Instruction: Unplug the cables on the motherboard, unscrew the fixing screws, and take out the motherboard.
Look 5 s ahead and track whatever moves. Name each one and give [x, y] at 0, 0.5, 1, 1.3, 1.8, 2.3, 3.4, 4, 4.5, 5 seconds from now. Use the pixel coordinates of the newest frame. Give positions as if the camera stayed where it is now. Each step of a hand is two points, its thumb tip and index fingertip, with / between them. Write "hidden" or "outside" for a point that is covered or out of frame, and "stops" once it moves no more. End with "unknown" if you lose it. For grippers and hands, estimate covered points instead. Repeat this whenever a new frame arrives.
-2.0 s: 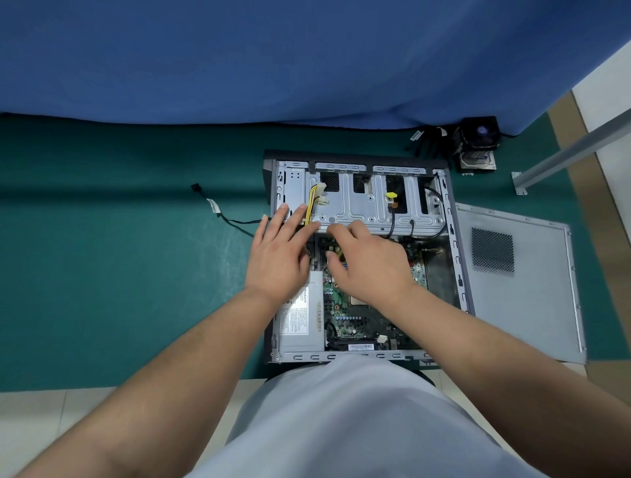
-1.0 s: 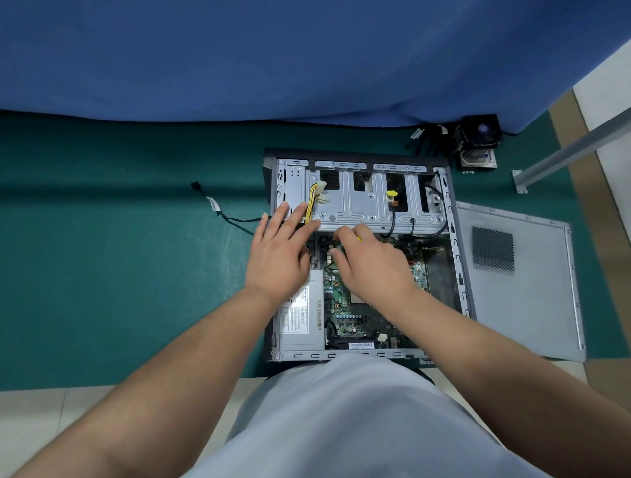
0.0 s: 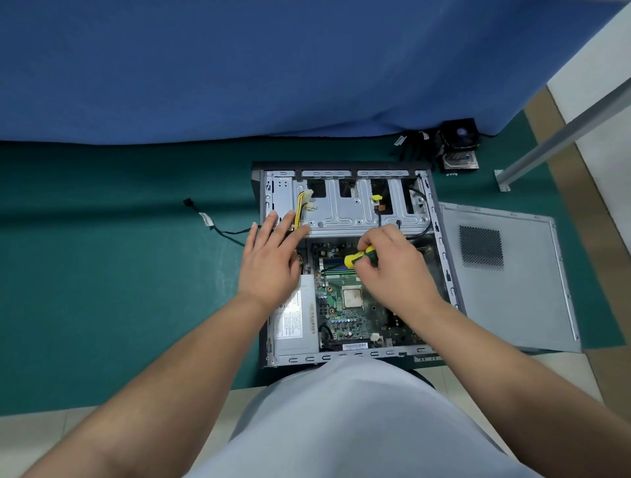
green and yellow screwdriver: [352, 260] [420, 255] [453, 260] [486, 234] [515, 209] [487, 214] [439, 188] [486, 191] [442, 224] [440, 252]
small silver screw: hidden [354, 254] [372, 254] [393, 240] [423, 226] [450, 213] hidden [431, 196] stops
left hand: [292, 254]/[304, 225] [336, 250]/[341, 243] [380, 255]/[383, 253] [401, 241]/[405, 235] [457, 214]/[453, 222] [470, 208]/[483, 209] [432, 182]/[417, 171] [447, 184]/[439, 166] [416, 258]/[418, 258] [342, 267]/[342, 238]
right hand: [364, 257]/[361, 250] [450, 253]/[447, 246] [479, 262]/[481, 247] [502, 219]/[504, 218] [489, 213]/[497, 205] [470, 211]/[471, 210] [438, 197]/[437, 196] [479, 158]/[486, 155] [448, 200]/[461, 186] [440, 238]/[455, 220]

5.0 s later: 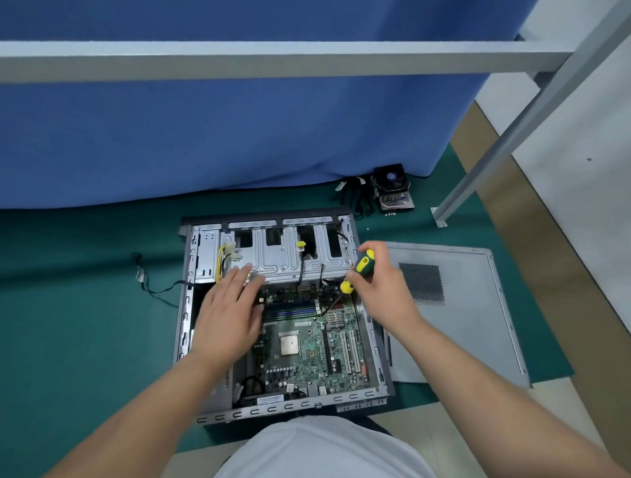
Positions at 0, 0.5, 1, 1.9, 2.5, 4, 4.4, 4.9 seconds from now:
green and yellow screwdriver: [349, 285] [335, 299] [334, 300] [330, 301] [332, 300] [338, 303] [341, 302] [348, 301]
left hand: [258, 306]/[259, 276] [251, 310]/[248, 276] [251, 311]/[248, 275] [249, 311]/[247, 275] [249, 313]/[248, 275] [247, 313]/[250, 275] [247, 312]/[250, 275] [265, 307]/[267, 287]
right hand: [349, 271]/[359, 252] [333, 297]/[336, 280] [333, 299]/[336, 283] [329, 293]/[338, 278] [331, 296]/[331, 277] [349, 305]/[341, 295] [350, 304]/[344, 293] [366, 292]/[369, 282]

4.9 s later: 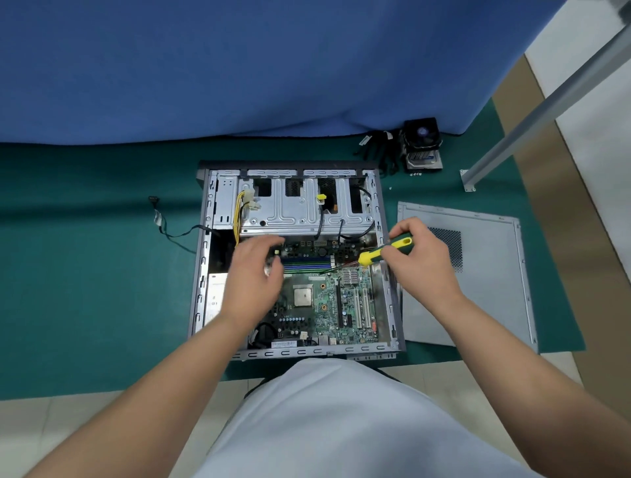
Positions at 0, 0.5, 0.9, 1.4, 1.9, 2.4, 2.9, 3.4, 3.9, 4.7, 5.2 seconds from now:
green and yellow screwdriver: [368, 257] [378, 248] [401, 232] [459, 218] [439, 235] [440, 218] [413, 199] [406, 183] [428, 197] [323, 276] [305, 288]
small silver screw: [321, 273] [317, 256] [330, 244] [363, 235] [399, 224] hidden hidden hidden [393, 189] [393, 189] hidden
left hand: [281, 257]/[285, 238] [314, 256]/[326, 257] [329, 245]/[341, 243] [383, 219]/[379, 225] [414, 215]/[404, 212] [380, 183]/[377, 181] [348, 173]/[335, 159] [349, 175]/[337, 158] [340, 179]/[340, 162] [269, 336]/[265, 335] [258, 329]/[251, 330]
right hand: [387, 249]/[392, 239] [409, 239]/[410, 229] [418, 215]/[411, 217] [432, 198]/[438, 194] [410, 217]/[404, 217] [417, 198]/[416, 195] [400, 187]/[401, 184] [394, 187]/[399, 188] [412, 168]/[421, 162] [330, 246]/[331, 240] [319, 259]/[322, 243]

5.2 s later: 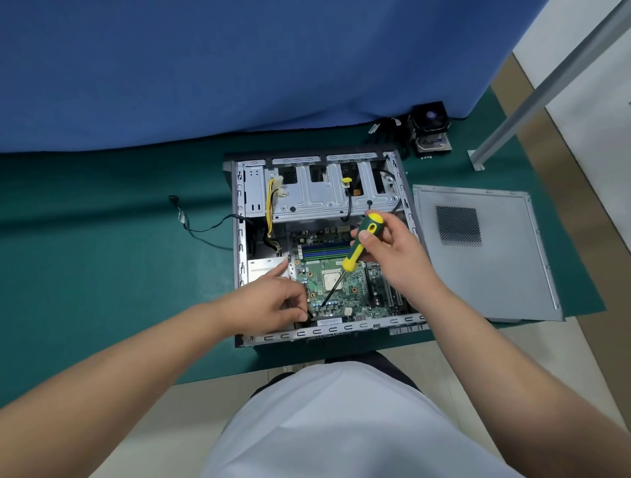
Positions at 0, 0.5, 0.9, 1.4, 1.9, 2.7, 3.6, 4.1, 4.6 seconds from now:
green and yellow screwdriver: [350, 263] [328, 282] [324, 290] [315, 297] [312, 302] stops
left hand: [305, 307]/[298, 309] [301, 253]/[299, 254] [301, 252]/[297, 253] [300, 250]/[297, 252] [301, 251]/[299, 251] [286, 256]/[287, 248] [273, 259]/[274, 259] stops
right hand: [361, 234]/[362, 218] [336, 268]/[334, 254] [331, 279]/[329, 262] [321, 295]/[314, 278] [323, 303]/[311, 284] [319, 297]/[320, 286] [316, 303]/[317, 283] [306, 298]/[321, 280] [321, 308]/[312, 286]

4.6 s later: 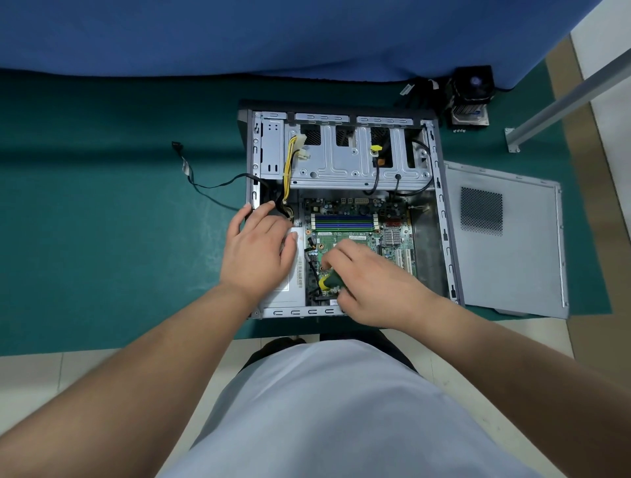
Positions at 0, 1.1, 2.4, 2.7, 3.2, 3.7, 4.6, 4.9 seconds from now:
green and yellow screwdriver: [325, 283] [327, 276] [339, 278] [344, 275] [396, 250] [463, 211] [560, 161] [515, 176]
small silver screw: hidden hidden hidden hidden [333, 259] [375, 212] [437, 178] [460, 166]
left hand: [288, 230]/[287, 234] [288, 230]/[286, 234] [289, 230]/[287, 234] [289, 229]/[288, 233] [305, 211]/[313, 200] [378, 216]/[381, 213] [465, 166]/[463, 164] [488, 162]/[481, 169]
right hand: [337, 288]/[328, 264] [339, 282]/[330, 252] [357, 279]/[350, 280] [362, 279]/[356, 278] [430, 250]/[426, 247] [495, 218]/[500, 209] [533, 140]/[548, 133] [480, 163]/[484, 156]

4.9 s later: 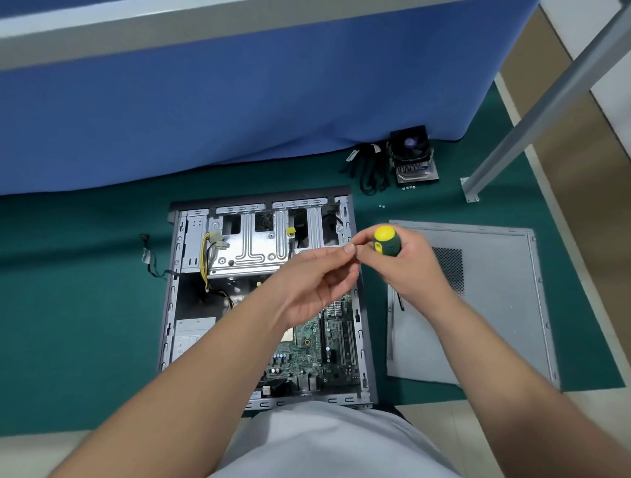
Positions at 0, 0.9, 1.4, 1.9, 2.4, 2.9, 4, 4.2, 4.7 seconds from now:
green and yellow screwdriver: [391, 261] [418, 228] [398, 200] [405, 213] [346, 258] [327, 307] [325, 362] [324, 363] [319, 371]
small silver screw: [355, 246] hidden hidden [386, 205] stops
left hand: [356, 251]/[362, 254] [326, 213]/[318, 181] [325, 216]/[315, 178] [326, 215]/[315, 180] [335, 289]/[348, 285] [259, 293]/[264, 265] [234, 307]/[238, 267] stops
right hand: [356, 250]/[355, 245] [398, 211]/[399, 212] [393, 205]/[394, 203] [393, 176]/[405, 176] [366, 215]/[357, 209] [331, 295]/[338, 278] [325, 356]/[331, 331] [326, 358]/[329, 332] [297, 368]/[304, 348]

